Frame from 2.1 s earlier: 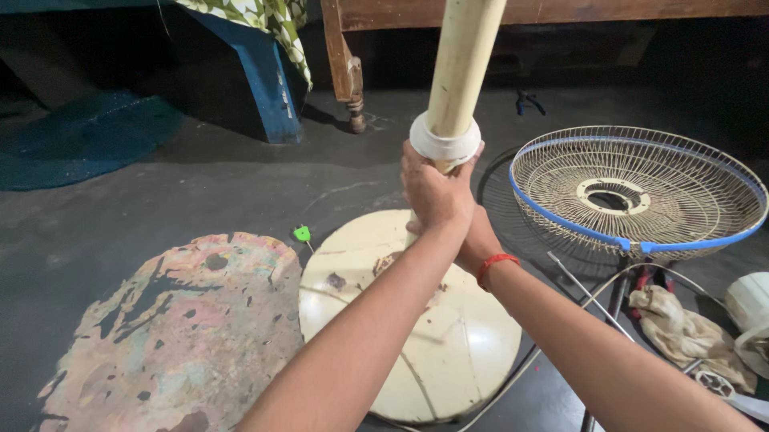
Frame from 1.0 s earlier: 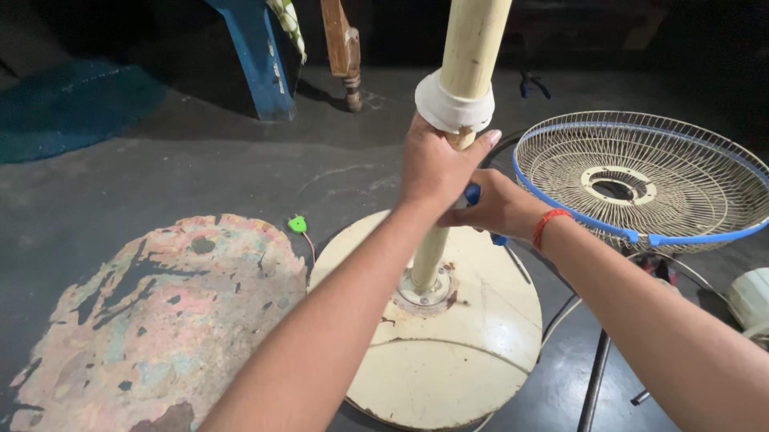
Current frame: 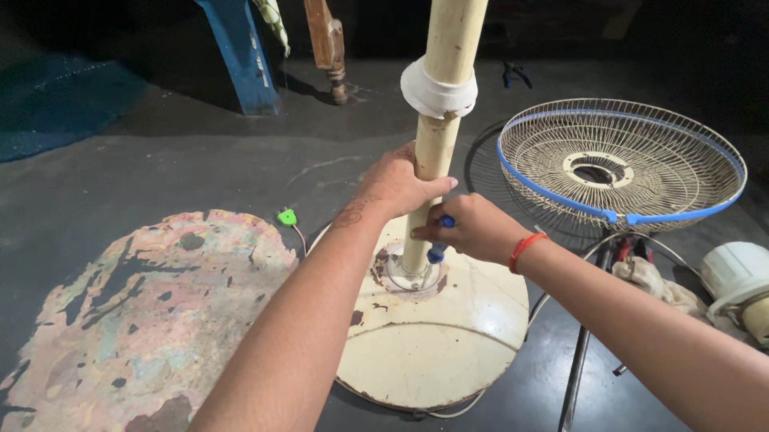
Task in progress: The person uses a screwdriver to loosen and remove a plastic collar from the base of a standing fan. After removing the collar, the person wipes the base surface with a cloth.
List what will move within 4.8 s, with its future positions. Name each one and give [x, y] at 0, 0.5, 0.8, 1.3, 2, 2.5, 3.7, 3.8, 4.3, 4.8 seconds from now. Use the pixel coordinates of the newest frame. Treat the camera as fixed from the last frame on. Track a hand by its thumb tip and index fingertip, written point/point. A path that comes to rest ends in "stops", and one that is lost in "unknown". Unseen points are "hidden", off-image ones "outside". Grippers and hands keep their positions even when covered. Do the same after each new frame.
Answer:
right hand: [417, 237]/[424, 236] [410, 236]/[419, 235] [407, 238]/[418, 235] [429, 254]/[429, 249] [425, 249]/[428, 245] [415, 252]/[434, 243] [423, 269]/[424, 240] [419, 247]/[439, 239] [423, 255]/[434, 243] [428, 263]/[428, 250]

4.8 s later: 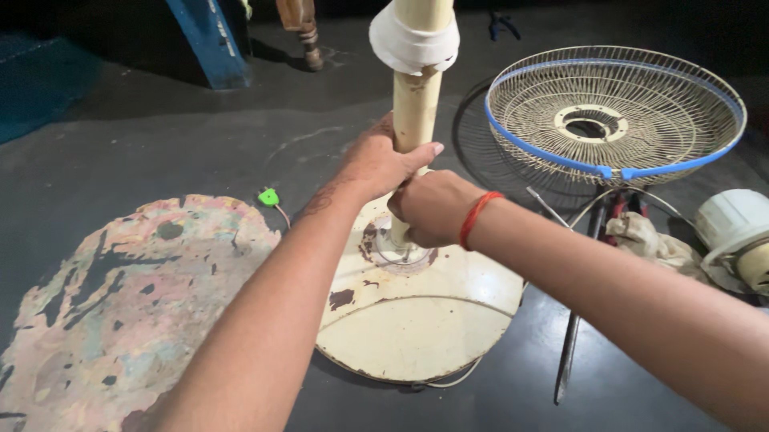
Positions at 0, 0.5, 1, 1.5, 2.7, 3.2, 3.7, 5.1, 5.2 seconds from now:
left hand: [436, 151]/[416, 117] [439, 147]/[418, 123] [440, 148]/[417, 113] [439, 149]/[417, 119] [439, 150]/[419, 118] [439, 150]/[420, 115] [438, 148]/[420, 113] [441, 143]/[423, 140] [442, 142]/[426, 143]
right hand: [416, 235]/[415, 221] [416, 221]/[418, 210] [414, 214]/[422, 206] [427, 219]/[433, 211] [386, 236]/[415, 223] [414, 231]/[414, 220] [407, 212]/[415, 212] [400, 219]/[406, 226] [396, 226]/[404, 227]

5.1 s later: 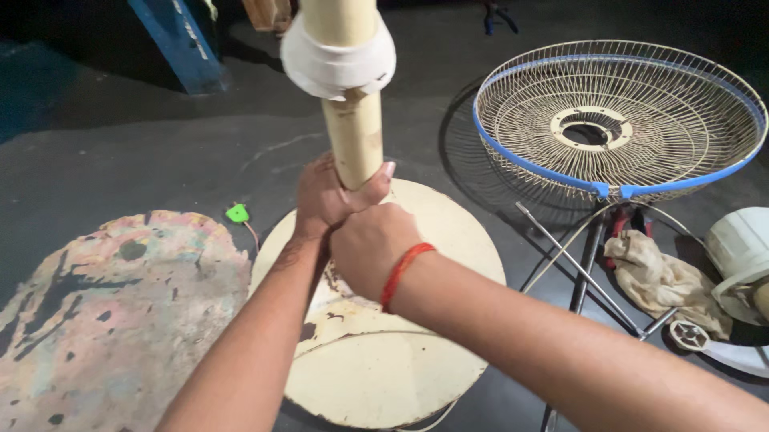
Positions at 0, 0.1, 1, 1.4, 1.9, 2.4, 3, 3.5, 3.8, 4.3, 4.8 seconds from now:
blue-handled screwdriver: hidden hidden hidden hidden [390, 269] hidden hidden hidden [374, 275] hidden hidden
left hand: [392, 170]/[376, 165] [393, 169]/[379, 167] [387, 181]/[378, 177] [398, 184]/[366, 152] [392, 170]/[346, 136] [387, 176]/[357, 120] [385, 173]/[351, 121] [387, 176]/[354, 126] [393, 174]/[362, 128] [388, 171]/[363, 137] [389, 176]/[364, 143]
right hand: [354, 254]/[361, 260] [349, 262]/[360, 262] [359, 246]/[359, 247] [382, 258]/[386, 255] [392, 267]/[400, 247] [391, 260]/[403, 258] [370, 262]/[381, 260] [361, 264]/[360, 252] [348, 246]/[341, 230] [340, 258]/[334, 235] [347, 257]/[340, 248]

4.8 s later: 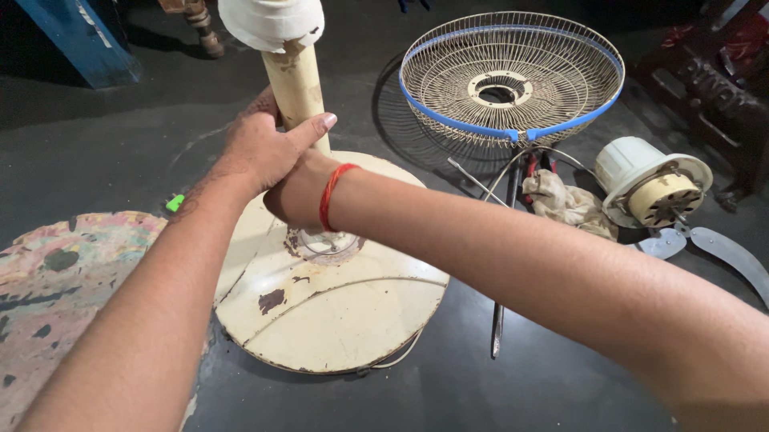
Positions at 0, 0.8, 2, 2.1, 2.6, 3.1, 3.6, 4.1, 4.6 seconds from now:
left hand: [330, 122]/[303, 100] [329, 122]/[299, 93] [331, 122]/[297, 86] [329, 121]/[296, 89] [302, 182]/[294, 197] [309, 250]/[321, 250] [323, 251]/[329, 251] [334, 254]/[332, 248] [326, 257]/[333, 244]
right hand: [303, 209]/[295, 204] [332, 222]/[331, 208] [340, 221]/[336, 214] [338, 216]/[342, 212] [357, 220]/[364, 198] [382, 198]/[376, 192] [384, 199]/[377, 196] [369, 200]/[369, 194] [372, 199]/[371, 194]

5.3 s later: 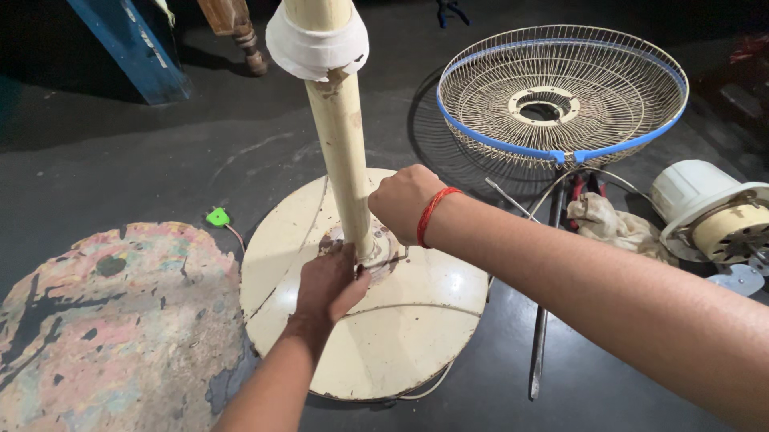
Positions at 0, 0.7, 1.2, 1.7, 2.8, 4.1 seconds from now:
left hand: [363, 272]/[354, 254] [377, 268]/[357, 264] stops

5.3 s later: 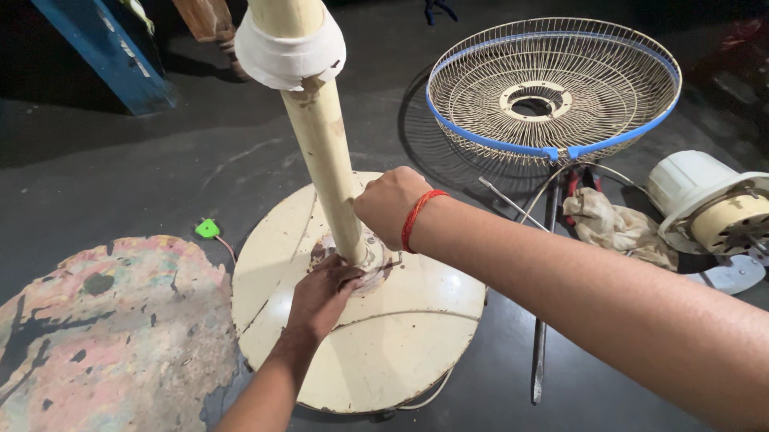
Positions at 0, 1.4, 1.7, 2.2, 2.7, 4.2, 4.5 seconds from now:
blue-handled screwdriver: hidden hidden hidden hidden [342, 262] [333, 164] [332, 163]
cream fan stand with pole and round base: [336, 190] [336, 190] [336, 190] [336, 190] [336, 190] [340, 213] [337, 213]
left hand: [358, 283]/[361, 274] [366, 275]/[345, 275] [366, 273]/[346, 274] [359, 274]/[351, 268] [321, 290]/[322, 274] [348, 167]/[307, 141] [349, 164]/[305, 136]
right hand: [391, 225]/[371, 212] [389, 230]/[366, 209] [383, 229]/[367, 212] [391, 232]/[388, 225] [367, 199]/[375, 231] [361, 282]/[371, 276] [366, 276]/[360, 274]

